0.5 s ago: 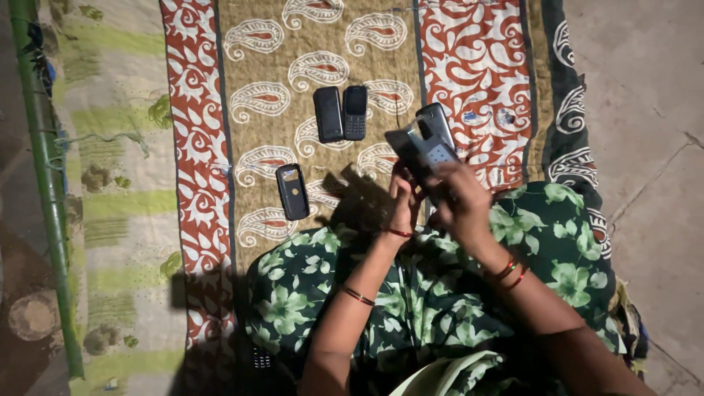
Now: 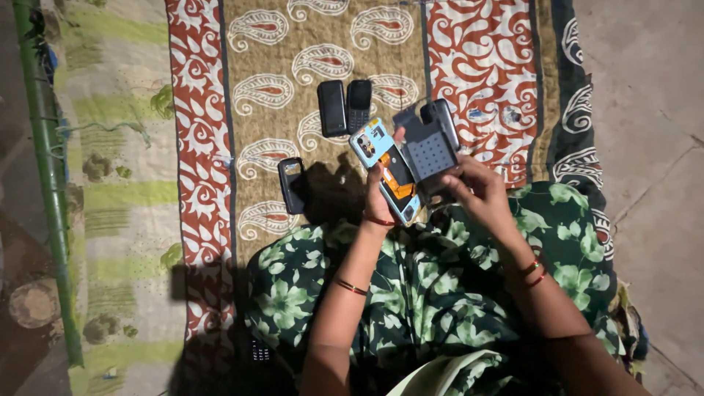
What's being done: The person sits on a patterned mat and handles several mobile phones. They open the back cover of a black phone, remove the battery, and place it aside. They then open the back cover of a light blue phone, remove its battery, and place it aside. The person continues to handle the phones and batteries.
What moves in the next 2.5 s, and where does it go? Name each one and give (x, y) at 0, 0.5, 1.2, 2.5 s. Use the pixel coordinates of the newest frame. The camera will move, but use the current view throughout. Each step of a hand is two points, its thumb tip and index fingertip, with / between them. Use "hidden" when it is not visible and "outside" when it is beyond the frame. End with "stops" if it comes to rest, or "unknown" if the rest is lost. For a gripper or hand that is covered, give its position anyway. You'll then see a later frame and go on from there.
light blue smartphone: (386, 172) (379, 171) (385, 173) (401, 170)
smartphone back cover, light blue with dark inside: (426, 146) (444, 138) (427, 153) (403, 167)
left hand: (376, 165)/(404, 130) (343, 168)/(397, 130) (359, 174)/(390, 151) (369, 176)/(431, 139)
right hand: (447, 177)/(445, 175) (472, 171)/(470, 171) (455, 190)/(454, 185) (403, 226)/(399, 222)

